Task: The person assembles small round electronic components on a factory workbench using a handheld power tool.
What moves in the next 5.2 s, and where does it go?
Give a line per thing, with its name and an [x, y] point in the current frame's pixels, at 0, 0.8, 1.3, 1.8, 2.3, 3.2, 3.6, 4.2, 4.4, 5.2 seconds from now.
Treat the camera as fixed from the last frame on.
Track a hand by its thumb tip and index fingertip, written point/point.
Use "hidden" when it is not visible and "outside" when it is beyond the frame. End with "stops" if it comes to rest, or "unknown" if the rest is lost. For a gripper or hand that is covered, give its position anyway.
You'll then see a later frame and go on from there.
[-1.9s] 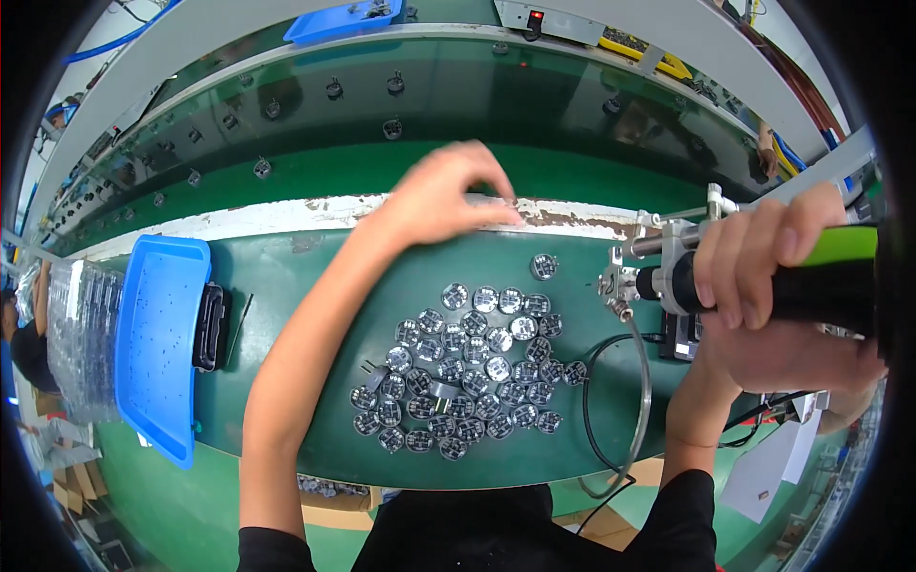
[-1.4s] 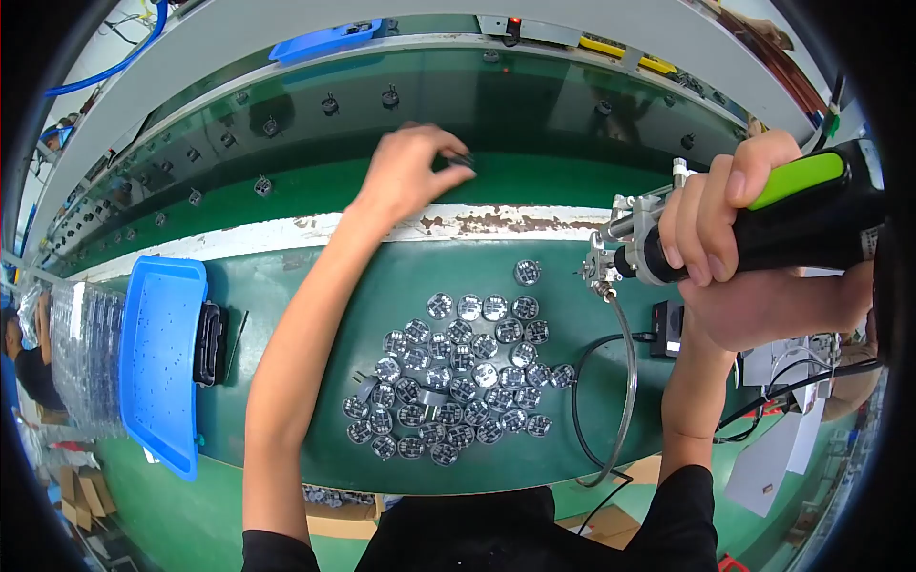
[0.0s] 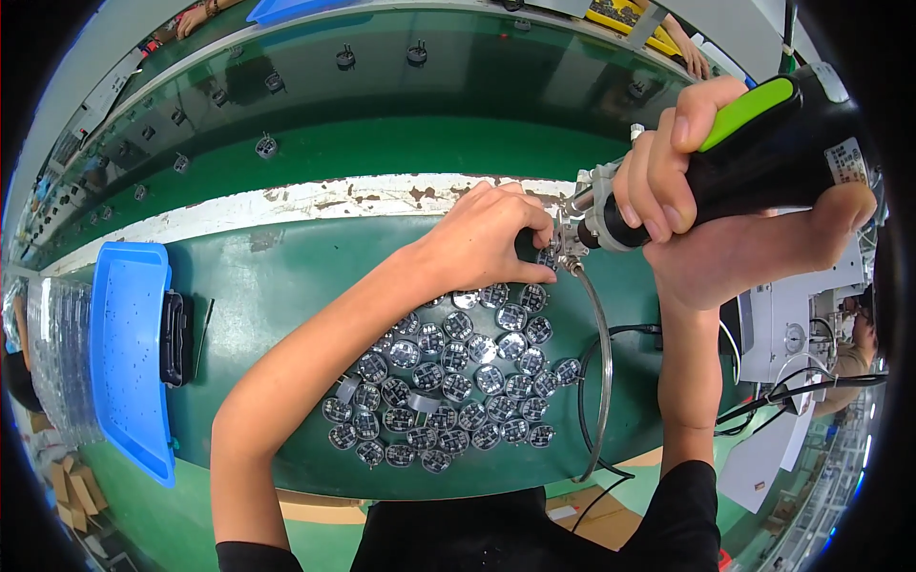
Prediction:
black and green power screwdriver: [716, 169] [730, 178] [732, 213] [715, 201] [710, 188] [822, 233] [802, 220] [717, 179] [697, 177] [712, 175]
round grey plug insert: [547, 257] [551, 260] [546, 256] [540, 257] [546, 257] [524, 284] stops
round grey plug insert: [265, 146] [265, 146] [265, 146] [265, 146] [265, 146] [371, 127] [576, 256] [535, 242] [528, 242] [522, 244]
left hand: [544, 279]/[527, 243] [539, 281]/[526, 243] [535, 284]/[522, 239] [532, 283]/[521, 240] [536, 283]/[525, 240] [388, 141]/[371, 122] [526, 270]/[534, 240] [529, 279]/[532, 245] stops

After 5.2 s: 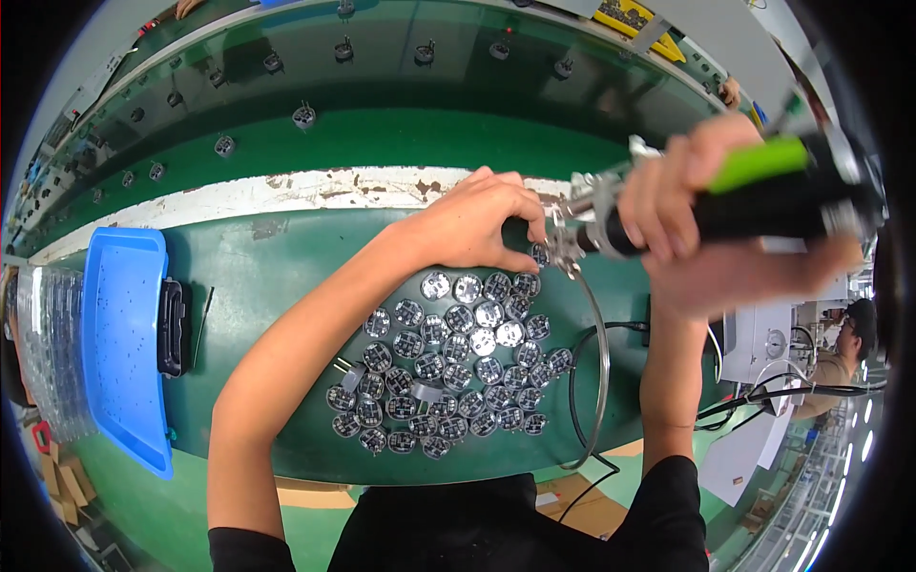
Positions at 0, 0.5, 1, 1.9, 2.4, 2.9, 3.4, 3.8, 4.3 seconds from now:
black and green power screwdriver: [716, 204] [727, 239] [710, 232] [824, 165] [809, 144] [803, 247] [720, 210] [685, 186] [677, 163]
round grey plug insert: [540, 253] [534, 241] [523, 241] hidden hidden hidden hidden hidden hidden
round grey plug insert: [223, 146] [223, 146] [223, 146] hidden hidden [543, 234] [524, 241] stops
left hand: [522, 271]/[524, 241] [526, 271]/[523, 240] [525, 270]/[523, 238] [280, 138]/[290, 111] [279, 139]/[279, 130] [505, 250]/[508, 238] [516, 268]/[520, 236] stops
right hand: [860, 285]/[707, 167] [864, 335]/[751, 199] [851, 318]/[729, 187] [849, 190]/[747, 206] [857, 199]/[704, 138] unknown

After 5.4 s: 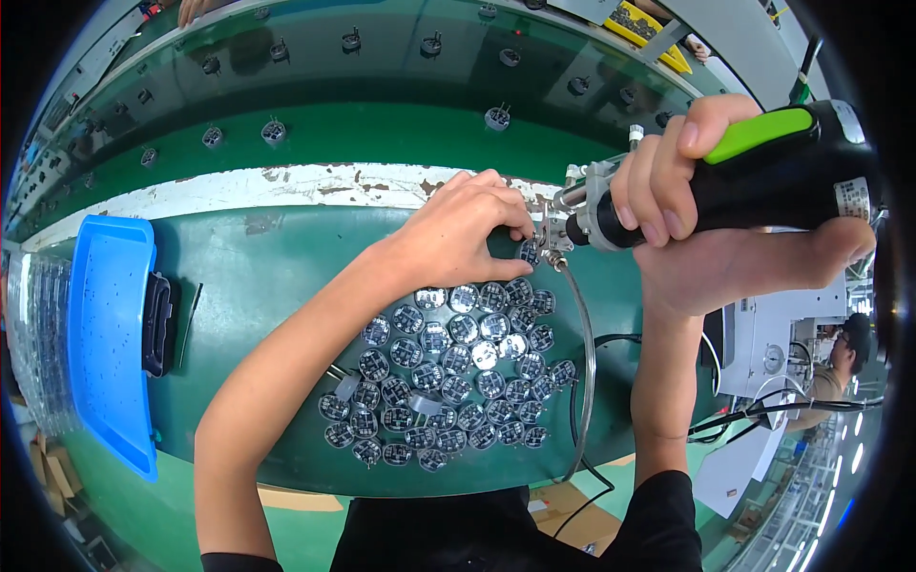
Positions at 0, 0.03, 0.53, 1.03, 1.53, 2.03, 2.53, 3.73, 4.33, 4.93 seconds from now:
black and green power screwdriver: [708, 186] [708, 184] [764, 264] [725, 221] [713, 208] [802, 310] [807, 266] [703, 224] [771, 286] [719, 251]
round grey plug insert: [273, 132] [273, 132] [273, 132] [273, 132] [273, 132] [273, 132] [474, 152] [536, 251] [535, 275] [537, 263]
left hand: [519, 271]/[508, 242] [520, 272]/[509, 242] [519, 272]/[512, 239] [519, 272]/[510, 238] [521, 270]/[512, 237] [457, 183]/[449, 148] [462, 174]/[458, 144] [527, 279]/[527, 243] [529, 276]/[531, 246] [528, 278]/[521, 246]

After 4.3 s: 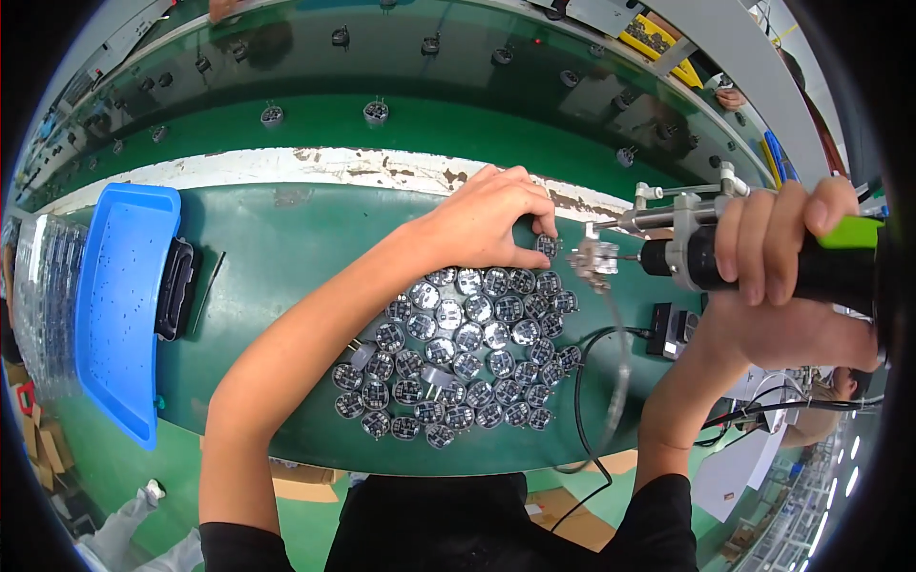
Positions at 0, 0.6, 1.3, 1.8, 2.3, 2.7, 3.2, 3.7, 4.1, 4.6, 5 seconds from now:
black and green power screwdriver: [759, 260] [705, 217] [761, 270] [765, 246] [741, 227] [697, 193] [690, 177] [734, 254] [708, 229] [720, 194] [805, 219]
round grey plug insert: [375, 112] [375, 112] [375, 112] [444, 117] [549, 248] [546, 245] [546, 245] [549, 246] [543, 245] [544, 247] [544, 256]
left hand: [538, 266]/[541, 238] [537, 267]/[532, 236] [530, 266]/[537, 237] [446, 135]/[430, 112] [527, 270]/[538, 243] [533, 273]/[535, 240] [532, 271]/[529, 237] [532, 270]/[535, 242] [529, 270]/[532, 242] [527, 269]/[531, 240] [496, 212]/[501, 190]

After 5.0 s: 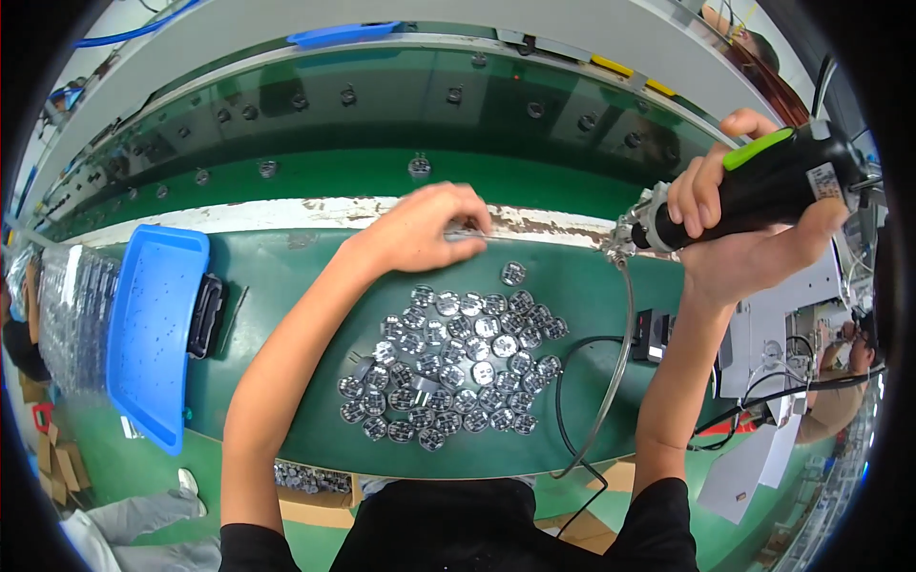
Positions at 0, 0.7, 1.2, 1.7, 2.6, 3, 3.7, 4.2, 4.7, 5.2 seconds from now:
black and green power screwdriver: [737, 193] [697, 206] [614, 199] [604, 198] [654, 213] [652, 214] [632, 211] [649, 215] [607, 202] [590, 202]
round grey plug insert: [419, 167] [509, 250] [509, 267] [509, 267] [503, 267] stops
left hand: [473, 243]/[476, 223] [503, 267]/[507, 242] [505, 292]/[509, 261] [504, 292]/[511, 259] [512, 268]/[510, 258] [505, 272]/[504, 263] [503, 269]/[499, 261] [507, 279]/[515, 255] [503, 290]/[504, 262] [504, 291]/[500, 263]
right hand: [850, 219]/[709, 116] [812, 182]/[711, 152] [730, 145]/[622, 147] [709, 137]/[610, 143] [787, 195]/[705, 161] [787, 200]/[703, 162] [765, 179]/[668, 158] [773, 178]/[688, 155] [724, 146]/[616, 146] [700, 136]/[600, 158]

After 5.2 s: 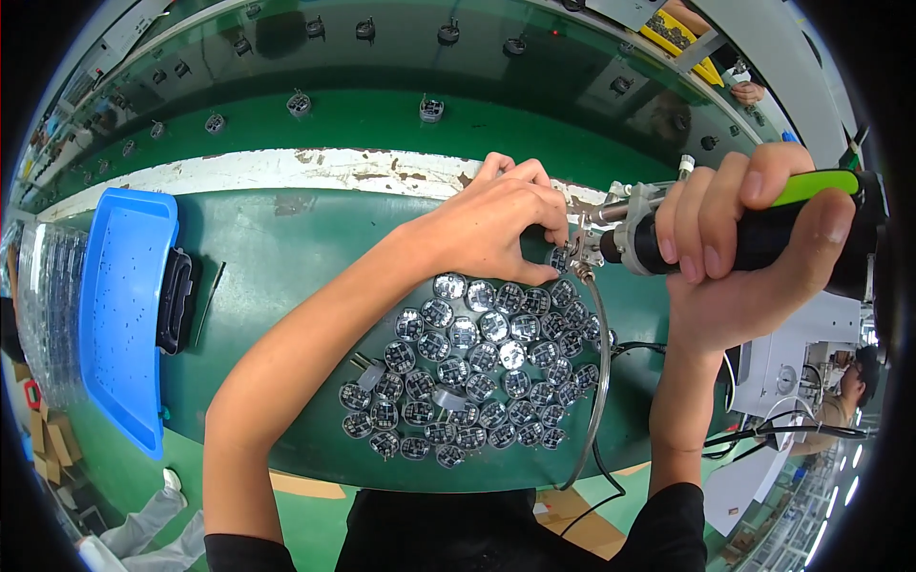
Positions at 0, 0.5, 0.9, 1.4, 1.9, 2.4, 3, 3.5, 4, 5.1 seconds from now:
black and green power screwdriver: [723, 229] [770, 310] [745, 252] [732, 236] [775, 287] [793, 277] [762, 268] [723, 216] [711, 191] [717, 224]
round grey plug insert: [431, 109] [431, 109] [431, 109] [431, 109] [431, 109] [570, 176] [578, 249] [573, 247] [568, 249] [544, 239]
left hand: [543, 280]/[542, 246] [542, 274]/[538, 239] [542, 275]/[535, 239] [540, 274]/[532, 240] [545, 282]/[552, 225] [539, 186]/[543, 162] [548, 270]/[571, 230] [546, 273]/[571, 229] [544, 273]/[564, 229] [542, 275]/[554, 237]

